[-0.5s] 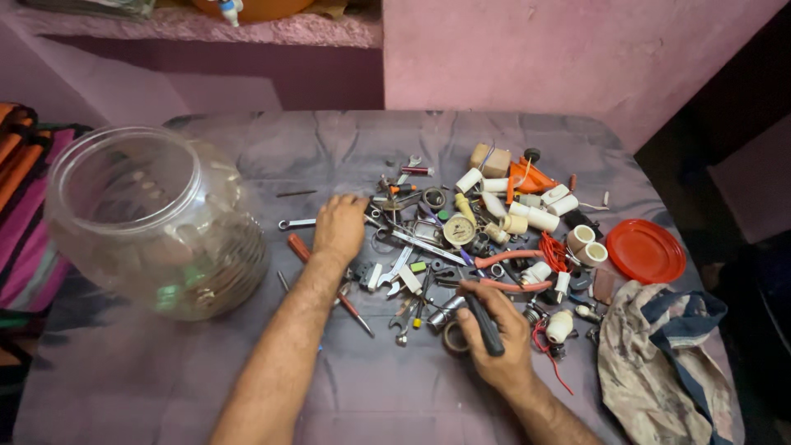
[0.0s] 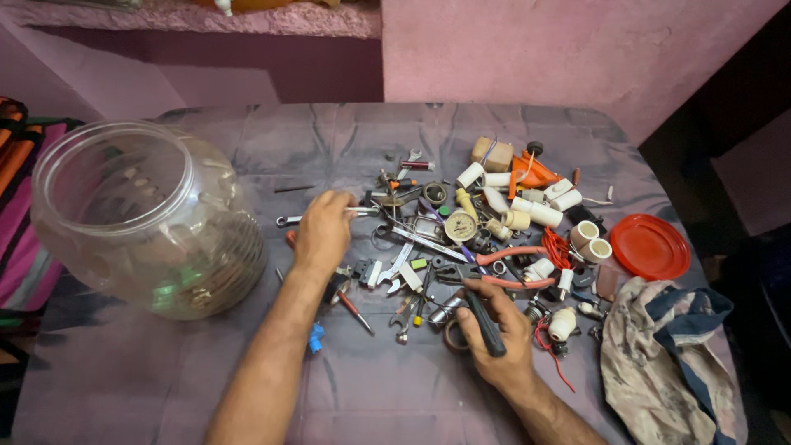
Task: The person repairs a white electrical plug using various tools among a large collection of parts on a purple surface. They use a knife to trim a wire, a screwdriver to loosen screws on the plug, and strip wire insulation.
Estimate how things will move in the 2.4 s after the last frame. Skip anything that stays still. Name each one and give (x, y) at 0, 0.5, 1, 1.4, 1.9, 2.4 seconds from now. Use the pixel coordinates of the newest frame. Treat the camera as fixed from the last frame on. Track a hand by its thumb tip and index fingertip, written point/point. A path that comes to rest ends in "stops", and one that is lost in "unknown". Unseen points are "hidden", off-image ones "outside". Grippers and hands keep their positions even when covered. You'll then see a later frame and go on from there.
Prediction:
black-handled screwdriver: (484, 321) (487, 337) (476, 329) (498, 305) (467, 271) (459, 278)
small silver metal rod: (361, 211) (433, 301) (397, 268) hidden hidden hidden
left hand: (357, 213)/(354, 203) (429, 305)/(426, 292) (397, 274)/(393, 263) (374, 195)/(372, 191) (378, 219)/(372, 201) (380, 219)/(373, 201)
right hand: (462, 310)/(470, 284) (457, 316)/(466, 300) (454, 309)/(458, 293) (474, 291)/(489, 267) (472, 290)/(479, 261) (465, 298)/(471, 277)

